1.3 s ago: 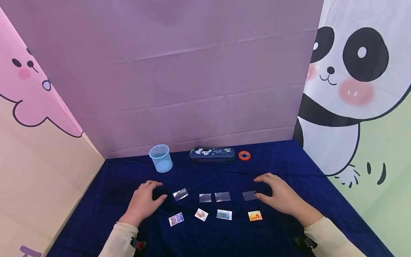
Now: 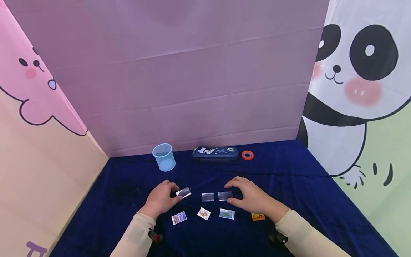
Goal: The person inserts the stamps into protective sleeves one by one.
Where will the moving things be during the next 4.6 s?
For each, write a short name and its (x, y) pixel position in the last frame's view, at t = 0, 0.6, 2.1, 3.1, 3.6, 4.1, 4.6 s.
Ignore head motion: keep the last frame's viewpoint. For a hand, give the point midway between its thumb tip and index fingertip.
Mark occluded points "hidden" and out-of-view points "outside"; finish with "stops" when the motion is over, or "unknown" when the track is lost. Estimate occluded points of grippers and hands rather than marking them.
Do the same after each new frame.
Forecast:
clear plastic sleeve: (184, 193) (182, 192) (159, 193) (153, 191) (153, 191) (153, 189) (153, 184)
purple-blue picture stamp: (179, 218) (179, 218) (179, 218) (177, 220) (177, 220) (180, 214) (190, 196)
left hand: (189, 192) (184, 192) (165, 194) (161, 190) (161, 190) (160, 188) (160, 182)
right hand: (233, 192) (223, 192) (197, 207) (192, 216) (192, 216) (195, 209) (204, 191)

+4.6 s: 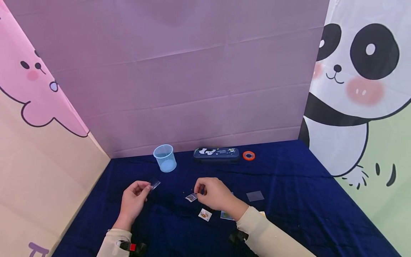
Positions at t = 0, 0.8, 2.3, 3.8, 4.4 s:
clear plastic sleeve: (153, 185) (167, 163) (194, 168) stops
purple-blue picture stamp: (191, 197) (207, 172) (210, 162) stops
left hand: (161, 183) (173, 165) (198, 165) stops
right hand: (205, 192) (219, 169) (223, 161) (218, 165) (219, 163)

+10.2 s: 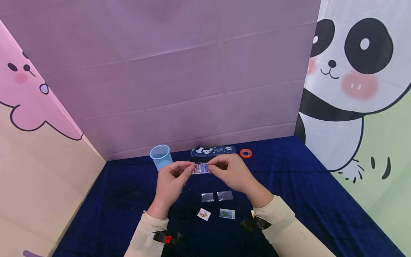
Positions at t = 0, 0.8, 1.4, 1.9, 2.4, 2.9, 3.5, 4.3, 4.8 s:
clear plastic sleeve: (200, 168) (201, 170) (195, 168) (187, 170) (181, 181) (180, 191) (177, 193) stops
purple-blue picture stamp: (200, 168) (200, 170) (194, 168) (187, 171) (180, 181) (179, 191) (177, 193) stops
white stamp with orange figure: (204, 214) (204, 214) (204, 214) (204, 214) (204, 214) (204, 214) (204, 214) (205, 215) (208, 203)
left hand: (202, 165) (202, 166) (196, 164) (190, 168) (184, 177) (183, 187) (180, 190) (180, 188) (183, 184)
right hand: (215, 166) (215, 167) (216, 169) (220, 185) (217, 198) (216, 208) (214, 212) (217, 210) (220, 199)

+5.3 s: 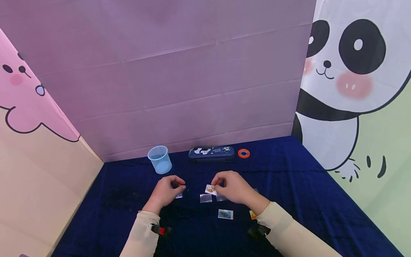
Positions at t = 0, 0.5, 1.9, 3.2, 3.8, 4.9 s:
clear plastic sleeve: (205, 198) (205, 198) (205, 196) (201, 175) (200, 172) (203, 174)
white stamp with orange figure: (211, 190) (215, 182) (219, 175) (217, 170) (215, 170) (212, 173)
left hand: (193, 183) (204, 187) (211, 192) (205, 173) stops
right hand: (221, 185) (224, 176) (227, 170) (225, 166) (224, 168) (222, 171)

